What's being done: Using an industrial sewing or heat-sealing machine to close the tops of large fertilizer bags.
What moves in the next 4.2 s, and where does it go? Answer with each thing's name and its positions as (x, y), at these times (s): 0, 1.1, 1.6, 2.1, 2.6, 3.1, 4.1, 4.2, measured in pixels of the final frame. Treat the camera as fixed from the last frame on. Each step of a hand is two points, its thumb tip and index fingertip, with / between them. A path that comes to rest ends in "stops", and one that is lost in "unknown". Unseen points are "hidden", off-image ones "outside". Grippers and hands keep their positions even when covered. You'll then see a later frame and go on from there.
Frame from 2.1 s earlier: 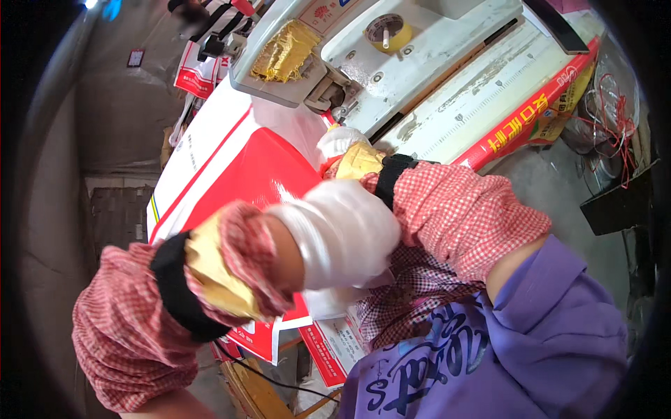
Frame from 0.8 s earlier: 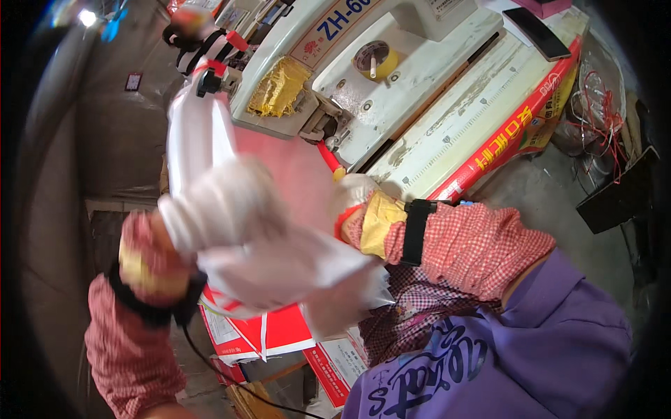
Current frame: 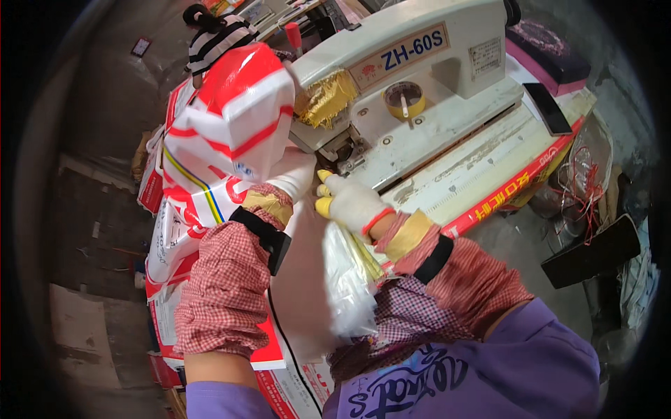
red and white LUXI fertilizer bag: (225, 162) (246, 257) (248, 296) (239, 302) (252, 342) (318, 382) (324, 376) (324, 376)
left hand: (302, 169)/(296, 161) (222, 373)/(232, 364) (257, 418)/(266, 409) (287, 407)/(301, 401) outside outside (309, 408)/(301, 411) (293, 403)/(286, 405)
right hand: (320, 205)/(324, 186) (297, 368)/(297, 365) (328, 228)/(321, 216) (327, 221)/(318, 215) (337, 304)/(334, 296) (331, 305)/(333, 307) (328, 368)/(324, 364) (331, 373)/(326, 369)

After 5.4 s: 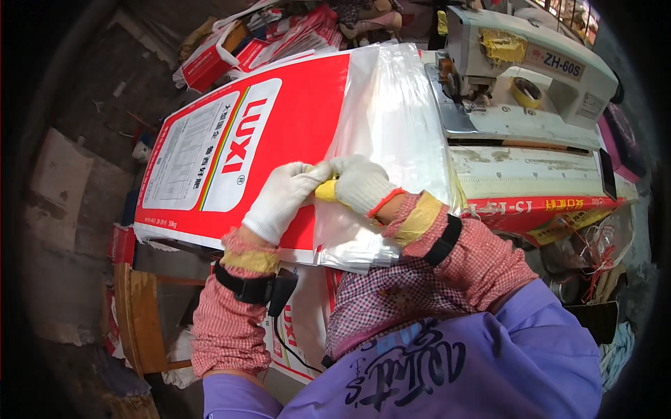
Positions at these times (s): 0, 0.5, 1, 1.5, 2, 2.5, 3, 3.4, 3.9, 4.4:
red and white LUXI fertilizer bag: (252, 152) (250, 136) (244, 179) (245, 218) (251, 228) (275, 164) (278, 181) (229, 191) (344, 222) (345, 225)
left hand: (320, 163)/(322, 177) (269, 150)/(265, 152) (285, 321)/(286, 316) (355, 63)/(360, 56) (332, 50)/(330, 49) outside outside outside (425, 86)/(425, 85) (418, 97)/(407, 97)
right hand: (318, 192)/(328, 186) (315, 199)/(314, 189) (334, 95)/(334, 95) (308, 146)/(305, 133) (270, 176)/(262, 168) (402, 235)/(401, 238) (431, 209)/(431, 178) (358, 179)/(353, 163) (494, 255)/(489, 257) (497, 270)/(496, 269)

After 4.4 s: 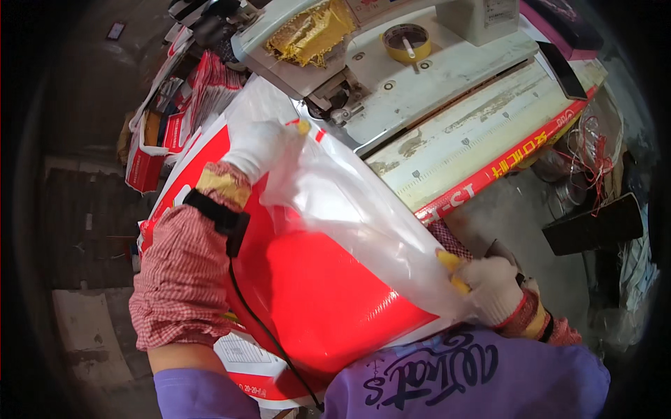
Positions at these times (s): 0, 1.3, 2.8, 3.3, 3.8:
red and white LUXI fertilizer bag: (309, 278) (272, 196) (255, 227) (250, 217) (243, 184)
left hand: (293, 134)/(286, 137) (354, 274)/(321, 264) (370, 351)/(360, 345) (369, 358)/(354, 349) (251, 137)/(248, 134)
right hand: (454, 284)/(456, 278) (325, 160)/(326, 147) (340, 159)/(349, 162) (328, 178)/(332, 174) (331, 163)/(339, 159)

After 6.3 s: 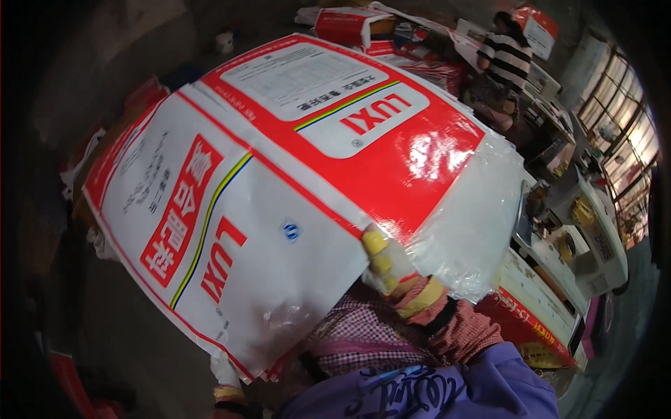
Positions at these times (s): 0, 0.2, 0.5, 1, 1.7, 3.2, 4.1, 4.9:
red and white LUXI fertilizer bag: (220, 225) (212, 253) (227, 267) (252, 270) (241, 266) stops
red and white LUXI fertilizer bag: (356, 126) (356, 126) (356, 126) (356, 126) (356, 126) (375, 142) (346, 182) (407, 153)
left hand: (225, 349)/(221, 342) (236, 356)/(230, 348) (242, 368)/(241, 364) (239, 348)/(236, 351) (376, 245)/(376, 221) (432, 198)/(425, 190) (478, 199)/(476, 194) (569, 74)/(562, 63)
right hand: (360, 252)/(363, 231) (334, 251)/(340, 243) (343, 237)/(337, 247) (365, 247)/(362, 249) (368, 313)/(360, 299) (349, 267)/(337, 265) (436, 196)/(433, 186) (440, 271)/(427, 261)

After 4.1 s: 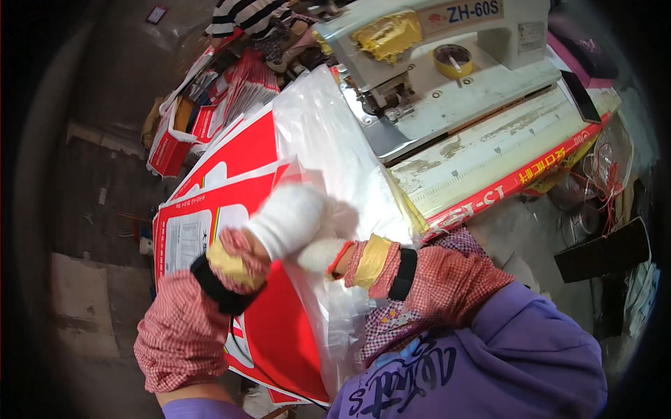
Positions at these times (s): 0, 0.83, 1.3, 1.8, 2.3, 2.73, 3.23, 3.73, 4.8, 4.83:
red and white LUXI fertilizer bag: (262, 293) (240, 254) (281, 258) (282, 266) (323, 271) (347, 273) (341, 261) (321, 208) (274, 192) (274, 187)
left hand: (307, 204)/(304, 200) (172, 34)/(164, 40) (211, 38)/(202, 43) (215, 26)/(205, 44) (330, 99)/(322, 94) (355, 109)/(357, 104) (353, 110)/(352, 104) (323, 95)/(322, 88) (432, 337)/(426, 327) (437, 332)/(428, 319)
right hand: (281, 259)/(279, 246) (332, 317)/(322, 313) (407, 194)/(426, 150) (376, 240)/(377, 232) (464, 254)/(456, 257) (482, 258)/(475, 241) (458, 268)/(457, 242) (383, 135)/(383, 134) (377, 253)/(375, 248) (389, 236)/(388, 229)

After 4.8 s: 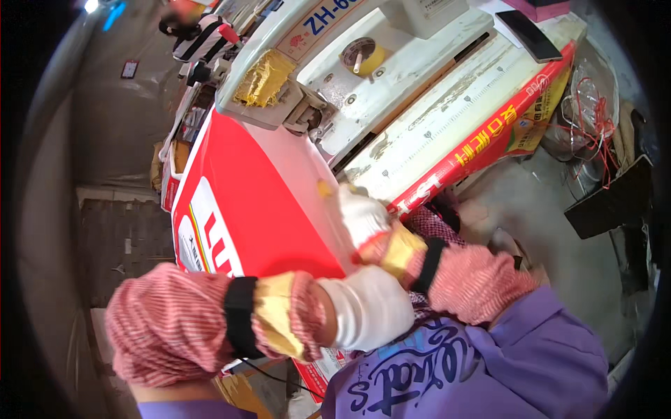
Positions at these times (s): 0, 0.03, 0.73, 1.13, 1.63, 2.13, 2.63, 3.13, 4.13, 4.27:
red and white LUXI fertilizer bag: (262, 209) (261, 206) (242, 208) (259, 204) (259, 208) (253, 196) (256, 204) (245, 188) (227, 190) (225, 168)
left hand: (366, 335)/(358, 326) (367, 331)/(355, 320) (304, 311)/(300, 306) (347, 309)/(345, 306) (351, 309)/(351, 303) (346, 287)/(340, 281) (325, 318)/(324, 307) (283, 193)/(295, 173) (332, 220)/(330, 215) (319, 180)/(317, 177)
right hand: (349, 253)/(349, 247) (356, 236)/(356, 229) (330, 172)/(334, 169) (354, 239)/(353, 238) (336, 173)/(339, 167) (357, 143)/(360, 141) (392, 226)/(381, 222) (339, 209)/(338, 205) (323, 161)/(328, 158) (322, 149)/(318, 143)

